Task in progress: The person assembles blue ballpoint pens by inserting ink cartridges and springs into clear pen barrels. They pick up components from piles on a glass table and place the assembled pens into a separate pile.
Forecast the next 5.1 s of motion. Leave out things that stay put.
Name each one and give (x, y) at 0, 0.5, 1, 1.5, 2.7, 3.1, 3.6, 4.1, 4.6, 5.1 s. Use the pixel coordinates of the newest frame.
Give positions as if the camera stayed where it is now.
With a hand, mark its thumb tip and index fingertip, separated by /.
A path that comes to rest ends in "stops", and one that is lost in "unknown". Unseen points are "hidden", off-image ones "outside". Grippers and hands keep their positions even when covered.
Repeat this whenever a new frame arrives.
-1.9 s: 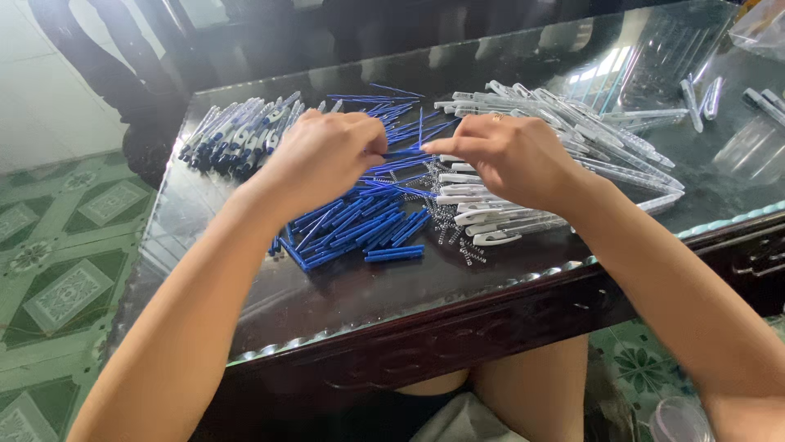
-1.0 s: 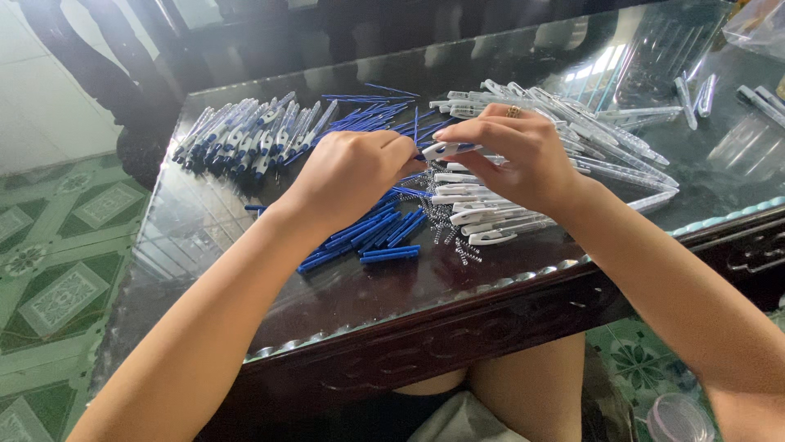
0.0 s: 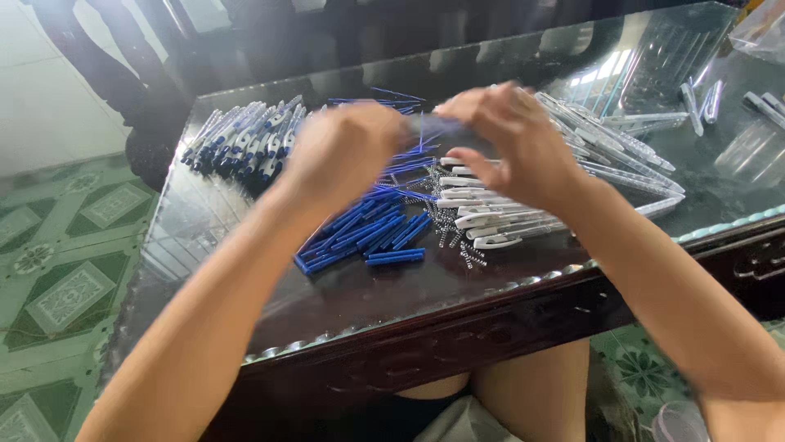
clear pen barrel with white clip: hidden hidden hidden (489, 194) (474, 171) (470, 175) (500, 132) (478, 132) (470, 150) (460, 156)
bunch of clear pen barrels: (505, 225) (505, 225) (511, 217) (511, 190) stops
left hand: (382, 137)/(380, 142) (229, 128)/(231, 145) (320, 141)/(304, 135) (405, 197)/(400, 191) (431, 165)/(440, 172) (440, 174)/(447, 163) (355, 160)/(344, 154) (325, 161)/(340, 151) (389, 139)/(394, 153) (406, 149)/(406, 165)
right hand: (447, 149)/(441, 117) (502, 227)/(464, 183) (495, 247)/(485, 222) (489, 202)/(490, 193) (476, 182)/(465, 169) (468, 185)/(460, 176) (485, 112)/(479, 112) (476, 132)/(466, 119) (465, 152)/(458, 142) (459, 159)/(448, 147)

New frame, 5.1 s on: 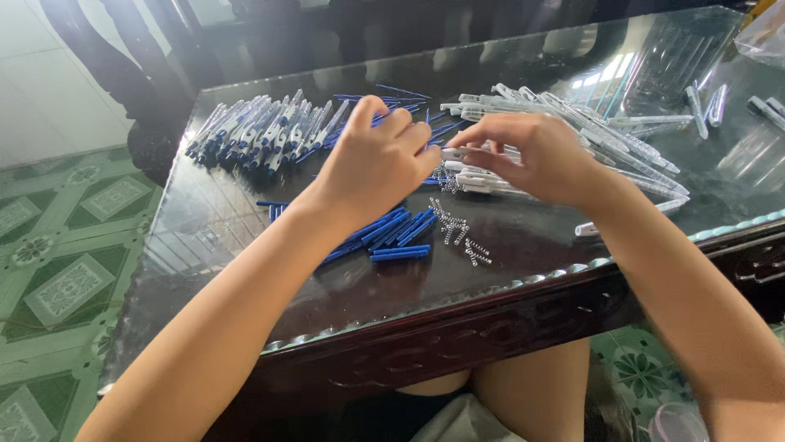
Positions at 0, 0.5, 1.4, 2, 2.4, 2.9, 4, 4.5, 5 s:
blue plastic pen tube: hidden hidden (384, 159) (391, 156) (392, 155) (404, 151) hidden (421, 159) hidden
left hand: (412, 145)/(412, 162) (420, 133)/(396, 130) (367, 163)/(364, 162) (369, 160)/(364, 160) (371, 159)/(366, 161) (381, 155)/(377, 154) (424, 168)/(399, 170) (413, 164)/(394, 173) (424, 162)/(419, 194)
right hand: (465, 157)/(454, 144) (465, 158)/(434, 148) (471, 158)/(443, 152) (473, 157)/(447, 151) (476, 156)/(448, 150) (475, 146)/(451, 145) (461, 160)/(445, 142) (462, 164)/(451, 131) (464, 163)/(450, 134)

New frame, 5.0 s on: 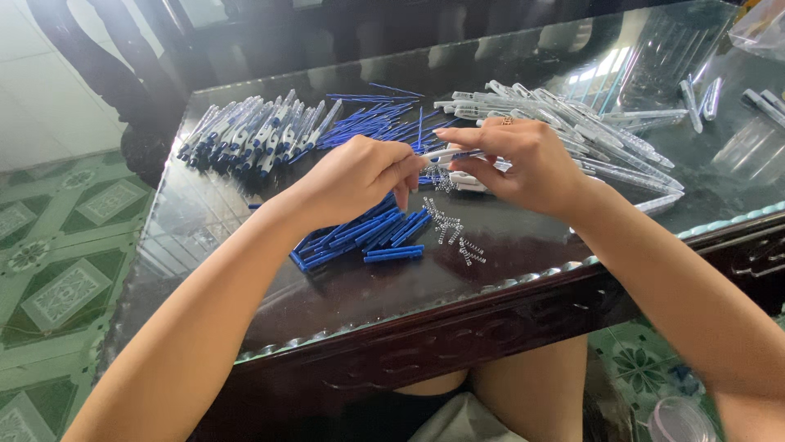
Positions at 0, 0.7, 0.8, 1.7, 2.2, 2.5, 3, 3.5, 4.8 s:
clear pen barrel with white clip: (456, 155) (451, 156) (421, 117) hidden hidden hidden hidden hidden hidden
clear pen barrel with white clip: hidden hidden hidden hidden (468, 157) (462, 154) (457, 157) (451, 146) (460, 140)
left hand: (415, 161)/(411, 193) (415, 161)/(418, 171) (381, 122)/(390, 124) (335, 151)/(340, 142) (376, 176)/(386, 166) (385, 173)/(382, 171) (378, 165)/(375, 163) (416, 151)/(424, 152) (371, 145)/(361, 144)
right hand: (455, 161)/(441, 132) (442, 169)/(429, 130) (450, 150)/(446, 95) (466, 164)/(476, 153) (482, 163)/(484, 154) (466, 158)/(470, 155) (462, 159)/(470, 155) (464, 148)/(465, 143) (458, 154)/(443, 143)

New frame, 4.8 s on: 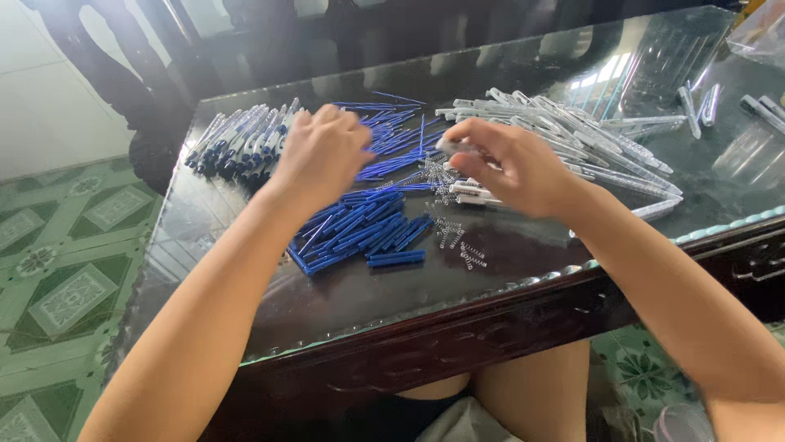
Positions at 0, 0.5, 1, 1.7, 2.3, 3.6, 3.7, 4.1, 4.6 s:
thin blue ink cartridge: hidden (373, 183) (409, 155) (411, 162) (413, 168) (413, 171) (412, 172) (415, 169) (419, 165)
left hand: (372, 152)/(362, 150) (346, 187)/(340, 181) (371, 171)/(373, 167) (431, 176)/(418, 166) (324, 208)/(325, 202) (358, 183)/(364, 179) stops
right hand: (456, 160)/(442, 149) (449, 164)/(467, 171) (453, 169)/(444, 158) (443, 182)/(435, 174) (457, 170)/(437, 168) (457, 172)/(436, 172) (454, 170)/(438, 172) (457, 170)/(437, 169) (460, 167)/(438, 165)

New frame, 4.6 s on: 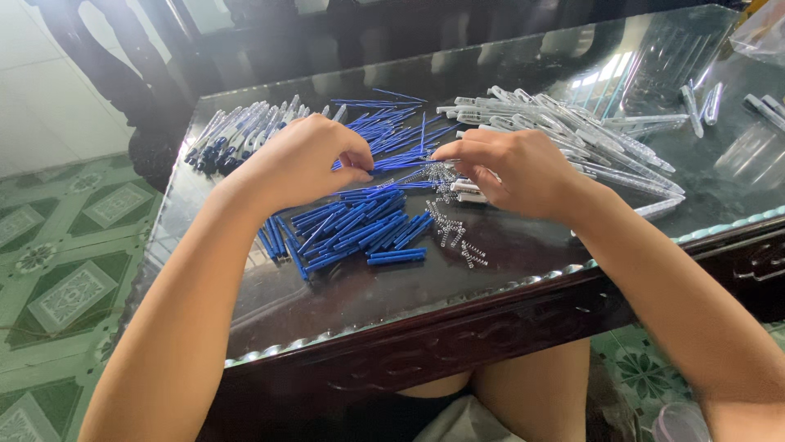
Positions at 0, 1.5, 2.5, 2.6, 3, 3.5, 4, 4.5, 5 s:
clear pen barrel with white clip: hidden (452, 152) (437, 140) (390, 87) hidden hidden hidden hidden hidden
clear pen barrel with white clip: hidden hidden hidden hidden hidden (474, 153) (465, 153) (453, 155) (447, 158)
blue plastic pen tube: (386, 168) (414, 151) hidden hidden hidden hidden hidden hidden hidden
left hand: (362, 180)/(371, 176) (403, 155)/(388, 157) (396, 147)/(393, 151) (287, 107)/(301, 120) (238, 129)/(227, 124) (359, 160)/(363, 153) (373, 177)/(366, 167) (386, 174)/(383, 168) (413, 162)/(419, 163)
right hand: (462, 164)/(441, 163) (453, 160)/(446, 146) (446, 166)/(441, 130) (463, 152)/(465, 102) (477, 149)/(482, 138) (476, 175)/(480, 162) (476, 158)/(481, 160) (468, 158)/(469, 161) (461, 162)/(460, 160)

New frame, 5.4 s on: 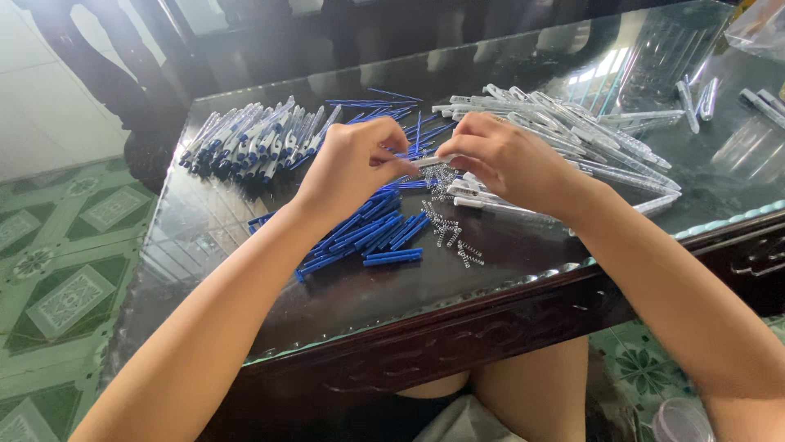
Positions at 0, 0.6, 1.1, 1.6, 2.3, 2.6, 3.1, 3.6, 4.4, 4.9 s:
clear pen barrel with white clip: (438, 160) (438, 154) (449, 129) (462, 139) hidden hidden hidden hidden hidden (445, 156)
blue plastic pen tube: hidden hidden hidden hidden hidden hidden hidden (383, 167) (394, 171) (401, 161)
thin blue ink cartridge: hidden hidden hidden (367, 143) (385, 157) (394, 163) (391, 165) (407, 161) hidden hidden
left hand: (414, 169)/(406, 151) (408, 152)/(424, 132) (356, 171)/(348, 165) (344, 146)/(339, 142) (411, 165)/(400, 159) (392, 160)/(379, 158) (298, 215)/(294, 207) (378, 174)/(380, 174) (392, 177)/(398, 176) (403, 172)/(423, 156)
right hand: (453, 164)/(449, 162) (450, 164)/(453, 160) (459, 140)/(457, 131) (476, 139)/(475, 138) (447, 169)/(422, 159) (447, 171)/(424, 162) (451, 166)/(425, 158) (451, 164)/(422, 159) (445, 168)/(420, 161) (446, 160)/(428, 143)

